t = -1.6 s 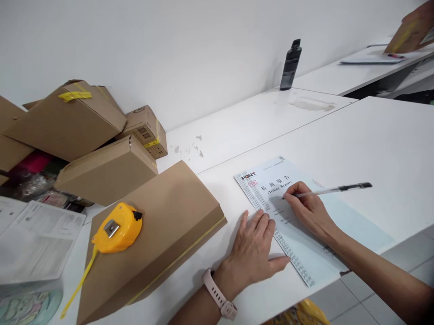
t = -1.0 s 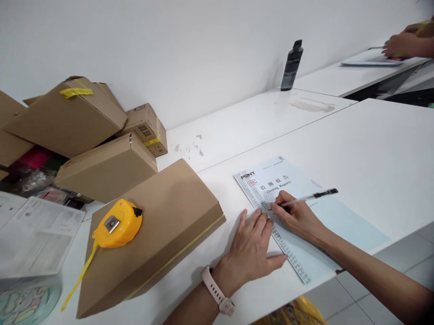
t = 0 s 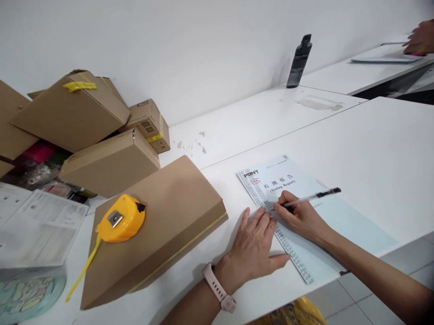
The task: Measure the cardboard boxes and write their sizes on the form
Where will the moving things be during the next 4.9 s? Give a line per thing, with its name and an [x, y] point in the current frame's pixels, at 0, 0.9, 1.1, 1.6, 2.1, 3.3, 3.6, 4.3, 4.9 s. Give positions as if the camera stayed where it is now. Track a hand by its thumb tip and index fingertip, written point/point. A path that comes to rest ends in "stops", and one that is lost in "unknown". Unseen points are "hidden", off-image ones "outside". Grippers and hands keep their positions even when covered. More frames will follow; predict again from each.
black and clear pen: [307, 198] [307, 197] [309, 197] [308, 197] [310, 196] [309, 195] [311, 194] [308, 194] [305, 218]
right hand: [271, 203]/[285, 211] [271, 202]/[285, 211] [271, 202]/[285, 211] [272, 202]/[285, 211] [274, 202]/[286, 210] [274, 202]/[287, 210] [274, 201]/[286, 209] [275, 202]/[286, 209] [286, 196]/[274, 189]

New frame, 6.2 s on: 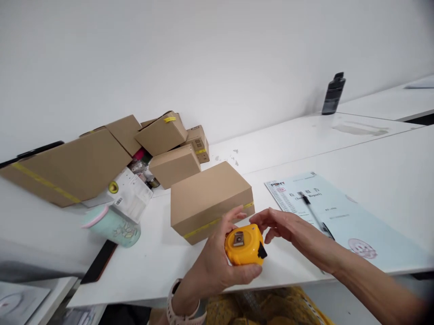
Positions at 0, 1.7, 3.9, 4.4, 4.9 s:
yellow tape measure: [245, 246] [155, 206] [248, 243] [264, 262] [251, 253]
left hand: [259, 273]/[241, 209] [152, 196]/[159, 195] unknown
right hand: [265, 209]/[249, 226] [225, 171]/[227, 177] [191, 176]/[207, 176] stops

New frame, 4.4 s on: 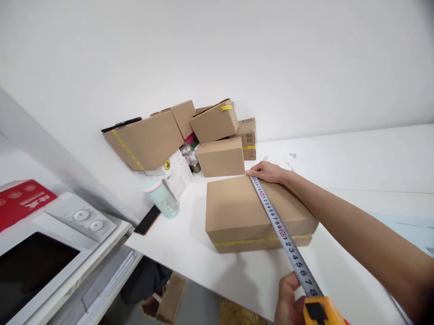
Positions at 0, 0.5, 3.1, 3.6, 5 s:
yellow tape measure: [321, 312] [311, 297] [294, 267] [299, 278] hidden
plain cardboard box with yellow tape stripe: [259, 212] [259, 212] [283, 226] [279, 226] [249, 213]
right hand: [243, 173]/[258, 180] [242, 174]/[259, 179] [296, 189]/[270, 177] [298, 191]/[271, 180] outside/[414, 213]

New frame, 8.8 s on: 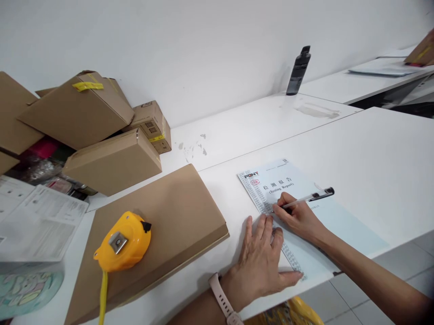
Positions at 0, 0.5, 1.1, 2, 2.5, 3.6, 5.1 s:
black and clear pen: [303, 200] [305, 199] [304, 198] [304, 198] [305, 198] [307, 197] [290, 225]
right hand: [272, 206]/[283, 212] [272, 204]/[283, 211] [271, 205]/[284, 212] [272, 204]/[285, 211] [274, 204]/[286, 211] [275, 203]/[286, 210] [292, 196]/[276, 183]

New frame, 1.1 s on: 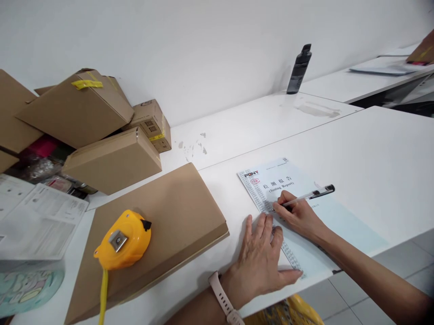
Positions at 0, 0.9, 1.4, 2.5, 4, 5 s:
black and clear pen: [304, 197] [304, 197] [305, 197] [306, 196] [290, 223] [290, 223]
yellow tape measure: [125, 240] [125, 240] [125, 240] [125, 240] [125, 240] [195, 283]
right hand: [271, 203]/[284, 211] [272, 203]/[285, 210] [273, 203]/[286, 210] [274, 202]/[286, 209] [292, 194]/[276, 181] [233, 303]/outside

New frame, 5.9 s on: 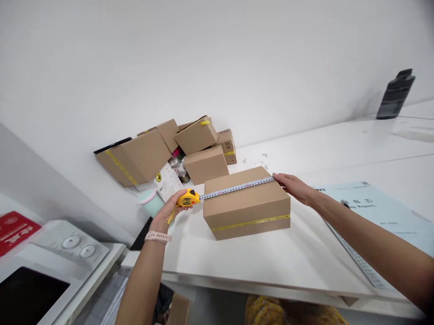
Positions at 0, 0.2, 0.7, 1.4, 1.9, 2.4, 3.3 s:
yellow tape measure: [189, 199] [188, 198] [190, 198] [190, 198] [190, 199] [190, 195] [241, 227]
left hand: [188, 189]/[192, 190] [188, 189]/[191, 190] [188, 189]/[192, 189] [189, 189]/[193, 189] [190, 190]/[193, 191] [193, 187]/[195, 185] [242, 215]/[239, 204]
right hand: [270, 174]/[276, 184] [266, 177]/[274, 184] [264, 178]/[271, 186] [262, 181]/[271, 183] [262, 181]/[267, 182] [262, 181]/[264, 185] [238, 169]/[242, 176]

